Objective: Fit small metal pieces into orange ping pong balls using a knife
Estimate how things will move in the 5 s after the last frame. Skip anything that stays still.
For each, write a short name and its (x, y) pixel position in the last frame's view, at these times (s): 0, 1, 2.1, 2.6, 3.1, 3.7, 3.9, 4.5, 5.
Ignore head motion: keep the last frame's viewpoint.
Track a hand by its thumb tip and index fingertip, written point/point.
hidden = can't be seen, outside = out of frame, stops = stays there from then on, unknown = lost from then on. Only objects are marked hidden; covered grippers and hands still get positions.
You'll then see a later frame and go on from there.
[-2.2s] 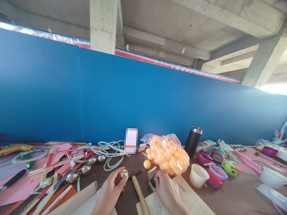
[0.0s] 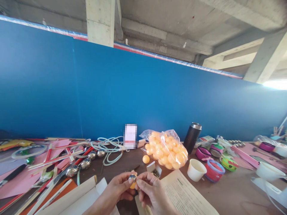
left hand: (134, 176)/(138, 175) (135, 178)/(139, 178) (135, 178)/(139, 179) (135, 179)/(140, 180) (136, 181)/(140, 180) (136, 182)/(140, 180) (136, 182)/(140, 181) (136, 183)/(141, 182) (137, 183)/(141, 183)
right hand: (138, 178)/(138, 181) (139, 179)/(139, 183) (139, 180)/(140, 184) (138, 180)/(140, 184) (137, 181)/(138, 184) (137, 182)/(138, 184) stops

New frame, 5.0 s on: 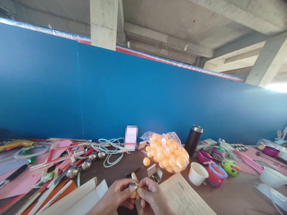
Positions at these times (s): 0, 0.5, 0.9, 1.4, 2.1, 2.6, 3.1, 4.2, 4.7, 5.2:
orange ping pong ball studded with metal tacks: (133, 190) (133, 190) (133, 190) (133, 191) (133, 187) (133, 186) stops
left hand: (137, 186)/(142, 186) (137, 186)/(141, 184) (137, 186)/(141, 184) (137, 186)/(142, 184) (135, 183)/(140, 180) (135, 183)/(140, 180) (136, 183)/(141, 181) (134, 180)/(139, 174) (133, 182)/(139, 175) (135, 183)/(140, 176)
right hand: (137, 187)/(139, 188) (137, 187)/(138, 186) (138, 186)/(137, 183) (137, 188)/(136, 183) (138, 184)/(137, 181) (138, 184)/(139, 187) stops

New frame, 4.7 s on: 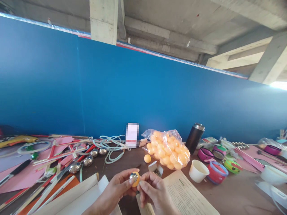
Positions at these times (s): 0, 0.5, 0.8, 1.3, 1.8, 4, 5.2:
orange ping pong ball studded with metal tacks: (135, 179) (135, 181) (136, 181) (136, 181) (135, 182) (116, 160) (116, 161)
small hammer with wooden handle: (139, 192) (139, 192) (139, 192) (139, 192) (139, 192) (135, 178) (138, 175)
left hand: (135, 178)/(140, 171) (136, 180)/(141, 172) (136, 179)/(141, 172) (137, 180)/(142, 173) (138, 183)/(142, 173) (117, 159)/(117, 155) (117, 159)/(116, 154)
right hand: (142, 179)/(141, 183) (142, 179)/(142, 185) (142, 179)/(142, 184) (142, 179)/(142, 180) (141, 181)/(141, 179) (142, 199)/(141, 192) (142, 193)/(142, 187)

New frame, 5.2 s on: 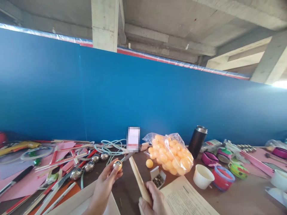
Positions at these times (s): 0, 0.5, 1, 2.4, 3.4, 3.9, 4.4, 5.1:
small hammer with wooden handle: (140, 182) (138, 182) (138, 182) (135, 183) (135, 187) (133, 193) (130, 200) (130, 200)
left hand: (118, 164)/(117, 158) (116, 164)/(116, 158) (118, 165)/(118, 158) (118, 164)/(118, 160) (116, 164)/(116, 161) (118, 164)/(118, 162) (120, 166)/(120, 163) (122, 168)/(122, 164)
right hand: (144, 201)/(144, 194) (141, 205)/(142, 198) (142, 203)/(143, 196) (141, 205)/(142, 198) (145, 204)/(144, 201) unknown

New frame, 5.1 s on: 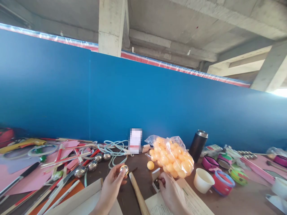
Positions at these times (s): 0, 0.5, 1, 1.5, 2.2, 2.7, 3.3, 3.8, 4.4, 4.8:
orange ping pong ball studded with metal tacks: (124, 170) (125, 170) (124, 170) (125, 171) (125, 171) (138, 182) (138, 182) (132, 174) (130, 174) (134, 176)
small metal thumbtack: hidden hidden hidden hidden (156, 175) (143, 188) (144, 186) hidden hidden hidden
left hand: (125, 168)/(125, 164) (126, 168)/(125, 164) (125, 168)/(125, 164) (126, 169)/(126, 165) (127, 169)/(126, 165) (138, 177)/(140, 175) (137, 177)/(140, 175) (132, 171)/(134, 169) (130, 170)/(131, 168) (133, 172)/(135, 169)
right hand: (163, 181)/(160, 182) (162, 174)/(160, 173) (161, 179)/(159, 177) (162, 183)/(162, 186) (157, 176)/(159, 182) (144, 186)/(146, 193) (145, 182)/(147, 191) (149, 182)/(149, 186) outside/(158, 212) (158, 198)/(153, 197)

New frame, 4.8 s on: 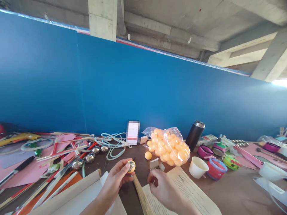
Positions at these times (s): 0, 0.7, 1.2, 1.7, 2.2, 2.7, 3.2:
orange ping pong ball studded with metal tacks: (130, 166) (136, 173) (136, 174) stops
left hand: (130, 163)/(132, 160) (135, 167)/(138, 166) (135, 169)/(139, 168) (135, 169)/(139, 168) (136, 170)/(140, 168) stops
right hand: (155, 185)/(150, 184) (145, 176)/(145, 176) (141, 175)/(142, 177) stops

